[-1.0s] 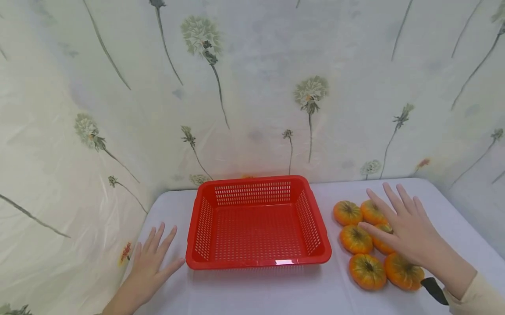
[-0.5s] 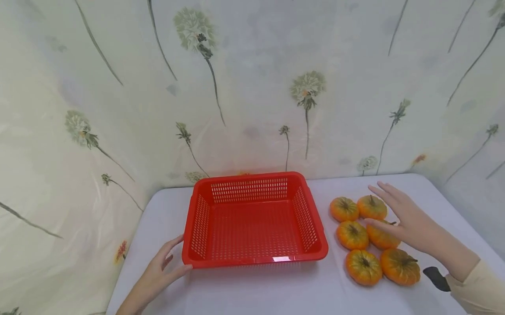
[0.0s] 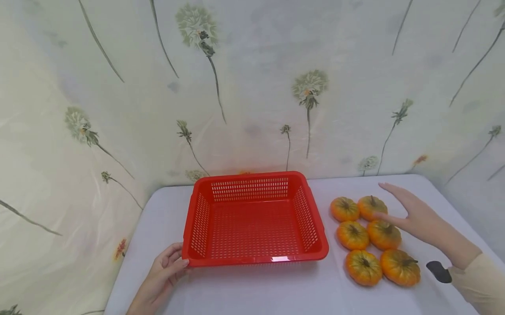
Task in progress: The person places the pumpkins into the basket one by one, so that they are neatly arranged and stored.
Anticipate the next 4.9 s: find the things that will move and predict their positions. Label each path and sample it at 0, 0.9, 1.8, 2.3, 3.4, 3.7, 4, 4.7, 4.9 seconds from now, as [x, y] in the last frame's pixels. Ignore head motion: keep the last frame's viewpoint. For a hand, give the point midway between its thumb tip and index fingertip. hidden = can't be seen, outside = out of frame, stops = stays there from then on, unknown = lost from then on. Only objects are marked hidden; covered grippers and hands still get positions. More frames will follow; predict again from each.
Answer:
small orange pumpkin: [372, 208] [372, 208] [370, 207] [372, 205] [351, 189] [335, 190] [320, 193] [289, 195] [281, 194]
right hand: [382, 199] [378, 200] [374, 205] [375, 203] [357, 186] [342, 187] [328, 191] [298, 194] [290, 194]

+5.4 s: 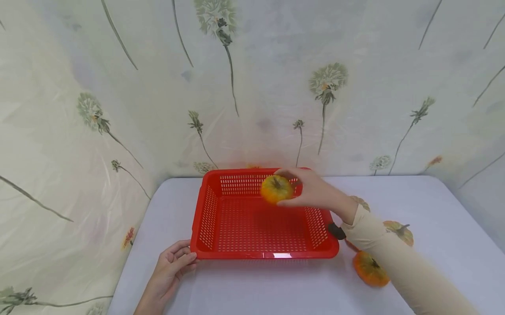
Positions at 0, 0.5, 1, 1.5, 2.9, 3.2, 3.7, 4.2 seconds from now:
small orange pumpkin: [277, 190] [259, 195] [248, 197] [237, 198] [232, 205] stops
right hand: [284, 190] [267, 194] [255, 196] [244, 197] [243, 200] [244, 197] [253, 187] [281, 176]

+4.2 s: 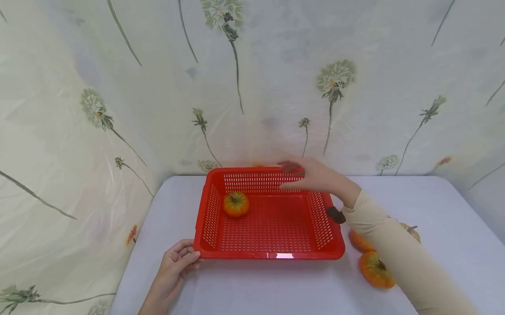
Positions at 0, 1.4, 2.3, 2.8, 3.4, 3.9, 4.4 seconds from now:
small orange pumpkin: [361, 209] [361, 209] [360, 208] [359, 209] [360, 208] [359, 202] [357, 196]
right hand: [287, 176] [360, 200] [359, 205] [356, 204] [356, 203] [357, 199] [356, 193]

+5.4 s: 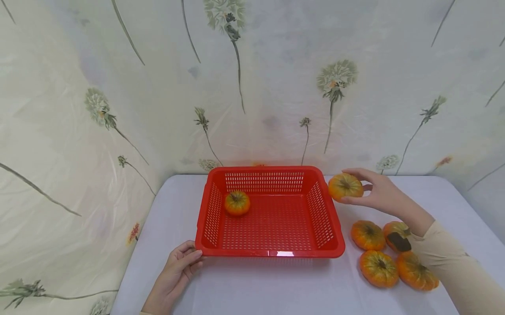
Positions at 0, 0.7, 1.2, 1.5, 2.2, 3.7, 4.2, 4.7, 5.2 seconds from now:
small orange pumpkin: [346, 188] [326, 185] [313, 184] [303, 185] [275, 198] [242, 224] [240, 227] [235, 228] [232, 228]
right hand: [348, 185] [329, 182] [315, 183] [307, 184] [280, 196] [248, 221] [246, 225] [242, 226] [239, 226]

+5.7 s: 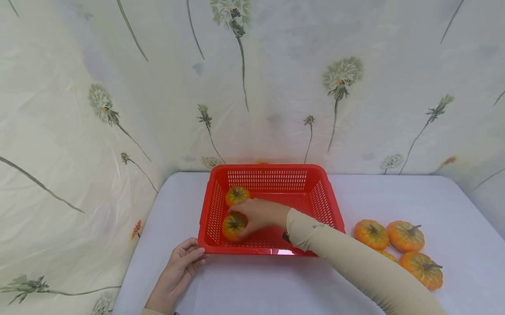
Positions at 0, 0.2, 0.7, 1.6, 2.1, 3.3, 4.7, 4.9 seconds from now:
right hand: [243, 224] [244, 223] [247, 206] [286, 189] [310, 183] [361, 212] [367, 229] [366, 229]

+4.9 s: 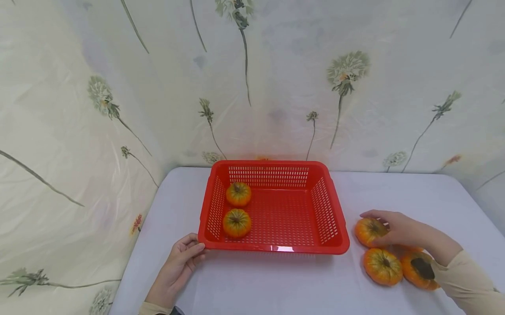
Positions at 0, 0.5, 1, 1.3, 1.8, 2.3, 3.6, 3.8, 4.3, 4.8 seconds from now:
small orange pumpkin: [372, 232] [372, 232] [372, 220] [370, 212] [369, 206] [367, 199] [335, 189] [327, 188] [312, 186] [300, 185]
right hand: [368, 228] [368, 228] [367, 217] [366, 209] [368, 203] [368, 197] [338, 186] [331, 186] [318, 183] [305, 183]

